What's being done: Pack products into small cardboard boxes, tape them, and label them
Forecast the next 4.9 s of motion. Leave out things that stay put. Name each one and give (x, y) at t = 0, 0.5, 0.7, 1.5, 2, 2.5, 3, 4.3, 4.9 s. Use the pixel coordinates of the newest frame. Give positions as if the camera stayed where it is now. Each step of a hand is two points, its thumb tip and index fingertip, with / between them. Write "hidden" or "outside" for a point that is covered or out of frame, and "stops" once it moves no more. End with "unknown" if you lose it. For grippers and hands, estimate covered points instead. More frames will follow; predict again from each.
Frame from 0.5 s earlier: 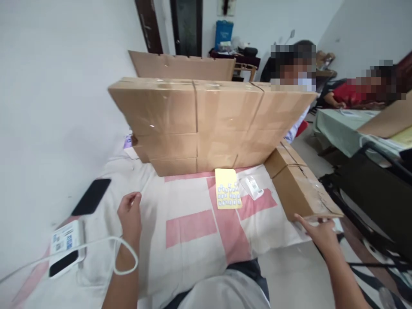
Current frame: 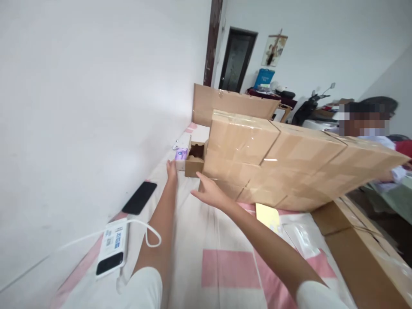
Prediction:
small cardboard box with torn flap edge: (195, 160) (190, 158) (184, 173) outside outside outside outside (255, 292) (255, 292)
purple tissue pack: (181, 158) (169, 159) (149, 185) (257, 289) (269, 301) (259, 294) (262, 299) hidden hidden
left hand: (175, 159)/(173, 158) (163, 160)/(164, 162) (145, 195)/(143, 197) outside/(260, 250) outside/(285, 298) (251, 307)/(270, 293) outside/(231, 270) (244, 307)/(242, 275) (244, 306)/(242, 276)
right hand: (193, 190)/(198, 174) (177, 166)/(177, 170) (176, 198)/(177, 205) outside outside outside/(296, 302) outside/(283, 296) (305, 234)/(307, 242) unknown

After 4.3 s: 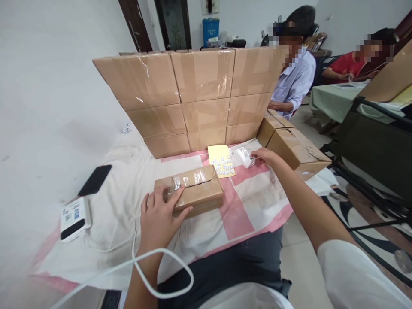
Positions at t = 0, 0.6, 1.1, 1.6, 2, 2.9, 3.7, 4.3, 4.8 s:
strip of clear tape: hidden hidden hidden (252, 162) (253, 163) (213, 197) (195, 207) (190, 187) (191, 187)
left hand: (187, 205)/(181, 187) (186, 205)/(181, 187) (187, 203)/(180, 187) (187, 203)/(180, 187) (188, 201)/(179, 185) (210, 199)/(207, 190) (170, 217)/(170, 221) (181, 191)/(174, 187) (180, 187)/(178, 174)

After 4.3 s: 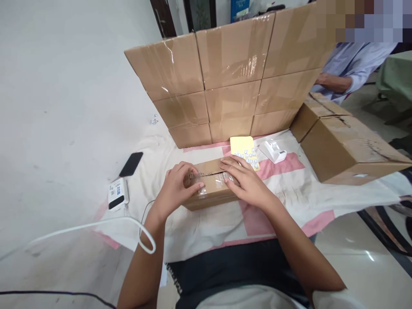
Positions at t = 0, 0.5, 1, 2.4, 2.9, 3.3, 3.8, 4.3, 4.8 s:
small white label sticker: hidden hidden hidden hidden hidden hidden (250, 155) (242, 178) (243, 180)
left hand: (201, 182)/(195, 177) (201, 178)/(199, 165) (204, 187)/(201, 168) unknown
right hand: (226, 179)/(218, 167) (225, 180)/(217, 171) (226, 179)/(219, 171) (256, 151)/(254, 151) (254, 153)/(253, 150) (254, 155)/(251, 153) (248, 156)/(248, 160) (241, 183)/(243, 181) (242, 184)/(231, 175)

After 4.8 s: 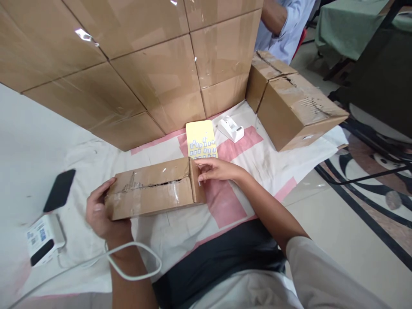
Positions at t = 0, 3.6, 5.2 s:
small cardboard box with torn flap edge: (156, 188) (294, 107) (294, 107)
left hand: (103, 205)/(111, 185) (164, 171)/(168, 176) unknown
right hand: (197, 181)/(186, 171) (212, 153)/(216, 151) (81, 131)/(88, 117)

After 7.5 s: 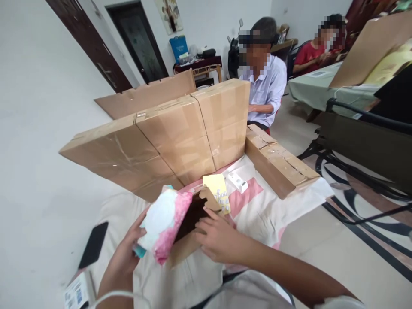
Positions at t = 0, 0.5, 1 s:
pink and white soft pack: (164, 223) (197, 220) (204, 222)
left hand: (146, 228)/(153, 210) (190, 217)/(197, 203) (193, 227)/(204, 214)
right hand: (201, 248)/(194, 237) (213, 220)/(217, 223) (227, 207)/(225, 203)

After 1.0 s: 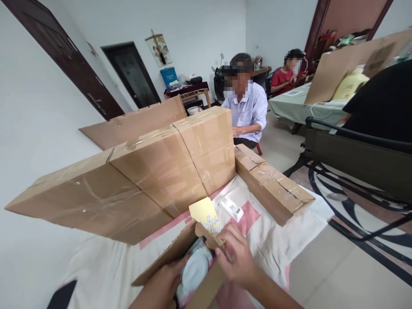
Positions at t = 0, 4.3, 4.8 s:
long brown cardboard box: (183, 270) hidden outside
pink and white soft pack: (194, 270) hidden outside

